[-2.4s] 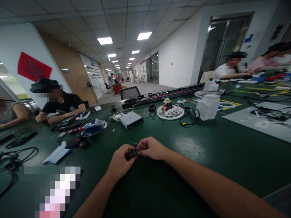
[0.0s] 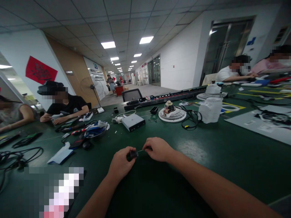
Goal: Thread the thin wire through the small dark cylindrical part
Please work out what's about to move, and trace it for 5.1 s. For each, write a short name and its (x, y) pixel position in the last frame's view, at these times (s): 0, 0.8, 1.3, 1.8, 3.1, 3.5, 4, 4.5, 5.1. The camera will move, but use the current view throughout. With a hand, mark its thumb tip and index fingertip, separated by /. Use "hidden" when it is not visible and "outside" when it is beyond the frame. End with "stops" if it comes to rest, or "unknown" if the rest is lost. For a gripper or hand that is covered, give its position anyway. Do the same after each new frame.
small dark cylindrical part: (132, 156) (132, 156) (132, 155) (130, 154) (134, 155) (128, 151) (131, 155) stops
thin metal pin tool with dark handle: (144, 150) (145, 150) (148, 149) (146, 142) (141, 145) (143, 147) (143, 150) (144, 150) (146, 147)
left hand: (134, 157)/(137, 151) (135, 158)/(137, 152) (133, 157)/(136, 151) (131, 155)/(134, 149) (137, 158)/(138, 150) (132, 153)/(131, 146) (134, 157)/(135, 149) stops
right hand: (147, 150)/(144, 151) (147, 151)/(144, 152) (150, 150)/(149, 152) (146, 145)/(146, 145) (138, 154)/(140, 152) (145, 147)/(142, 148) (144, 150)/(141, 151) (145, 151)/(142, 151) (145, 157)/(147, 154)

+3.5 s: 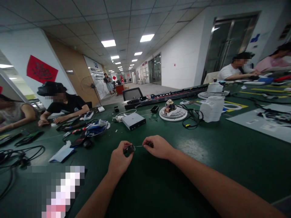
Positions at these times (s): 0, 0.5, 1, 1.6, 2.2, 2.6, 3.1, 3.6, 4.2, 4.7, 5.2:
small dark cylindrical part: (129, 150) (131, 154) (133, 153) (130, 153) (133, 155) (133, 153) (133, 154) (132, 151) (131, 152) stops
left hand: (132, 152)/(131, 145) (134, 155)/(135, 148) (134, 155)/(136, 148) (133, 155)/(134, 148) (137, 157)/(137, 152) (137, 155)/(136, 151) (137, 156)/(136, 153) (135, 153)/(133, 152) (134, 154)/(133, 152) stops
right hand: (145, 146)/(143, 146) (144, 149)/(141, 150) (145, 149)/(143, 150) (146, 156)/(147, 153) (140, 151)/(139, 152) (139, 152)/(138, 152) (139, 152)/(140, 150) (143, 146)/(140, 144) (146, 148)/(143, 149) stops

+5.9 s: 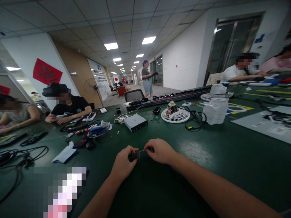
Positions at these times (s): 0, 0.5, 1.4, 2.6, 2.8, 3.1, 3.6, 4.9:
left hand: (136, 159)/(136, 155) (136, 158)/(136, 155) (130, 154)/(132, 149) (139, 158)/(138, 153) (140, 159)/(140, 156) (141, 162)/(140, 156) (139, 159)/(139, 154) (137, 160)/(138, 154)
right hand: (148, 151)/(145, 151) (148, 152)/(144, 153) (146, 165)/(148, 159) (140, 155)/(143, 151) (141, 157)/(143, 154) (141, 157)/(144, 154) (142, 153)/(141, 151) (148, 155)/(145, 156)

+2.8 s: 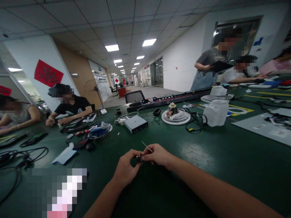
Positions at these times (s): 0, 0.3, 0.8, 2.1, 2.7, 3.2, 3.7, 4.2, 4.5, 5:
small dark cylindrical part: (138, 159) (136, 160) (135, 158) (136, 158) (131, 156) (134, 157) (136, 157) stops
thin metal pin tool with dark handle: (147, 147) (145, 148) (144, 151) (147, 155) (148, 151) (145, 144) (145, 146) (144, 149) (145, 154) (145, 153)
left hand: (140, 161)/(141, 158) (141, 163)/(140, 157) (139, 160)/(139, 155) (137, 161)/(139, 155) (134, 159)/(134, 154) (137, 159)/(137, 153) (138, 160)/(138, 157) (139, 160)/(137, 159) (139, 163)/(139, 160) (141, 162)/(138, 160)
right hand: (142, 159)/(143, 155) (141, 158)/(144, 156) (143, 155)/(141, 152) (149, 157)/(145, 157) (146, 157)/(149, 156) (145, 148)/(143, 150) (144, 154)/(141, 153) (142, 156)/(143, 154) (141, 157)/(143, 158) (142, 160)/(144, 156)

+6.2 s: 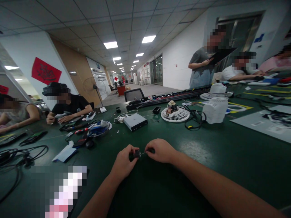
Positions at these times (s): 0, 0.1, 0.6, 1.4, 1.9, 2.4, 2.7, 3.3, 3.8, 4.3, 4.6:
small dark cylindrical part: (134, 156) (134, 156) (131, 153) (135, 155) (135, 157) (135, 155) (132, 153) (134, 155) (134, 155) (129, 152) (130, 152)
thin metal pin tool with dark handle: (146, 151) (146, 151) (149, 140) (143, 147) (144, 148) (141, 149) (145, 149) (145, 149) (145, 152) stops
small round gray cap: hidden (141, 155) (147, 155) (139, 153) (139, 155) (139, 152) (136, 152) (139, 154) (150, 165) hidden hidden
left hand: (136, 158)/(135, 155) (137, 159)/(136, 156) (134, 155)/(133, 152) (139, 158)/(137, 152) (140, 160)/(137, 156) (138, 157)/(135, 154) (135, 155)/(132, 152) (136, 157)/(134, 154) (136, 158)/(135, 154) (131, 153)/(130, 150) (133, 154)/(131, 151)
right hand: (148, 153)/(145, 153) (147, 152)/(145, 152) (145, 148)/(149, 146) (142, 152)/(140, 152) (142, 154)/(143, 152) (141, 150)/(141, 149) (147, 149)/(144, 150) (147, 151)/(144, 151) (146, 153)/(145, 154) (146, 165)/(149, 160) (151, 165)/(150, 161)

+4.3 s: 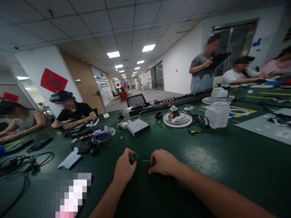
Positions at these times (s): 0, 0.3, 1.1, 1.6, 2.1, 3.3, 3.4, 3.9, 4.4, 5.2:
small dark cylindrical part: (133, 158) (134, 159) (139, 162) (133, 157) (137, 161) (141, 169) (141, 169) (139, 164) (138, 162) (137, 161)
thin metal pin tool with dark handle: (149, 161) (151, 160) (149, 148) (144, 167) (148, 150) (148, 162) (148, 162) (149, 156) (145, 154) (148, 155)
small round gray cap: hidden hidden (143, 160) (143, 178) (143, 158) (145, 169) (145, 169) (144, 162) (142, 161) (141, 158)
left hand: (135, 160)/(134, 156) (136, 161)/(135, 158) (143, 164)/(142, 158) (133, 160)/(133, 157) (140, 163)/(138, 159) (141, 173)/(146, 168) (142, 174)/(145, 167) (144, 167)/(142, 158) (143, 165)/(142, 157) (139, 163)/(138, 158)
right hand: (150, 172)/(154, 167) (155, 172)/(155, 168) (144, 160)/(144, 157) (143, 183)/(144, 172) (146, 159)/(144, 156) (147, 167)/(148, 166) (147, 166)/(148, 166) (145, 164)/(146, 160) (144, 162)/(144, 158) (150, 157)/(147, 156)

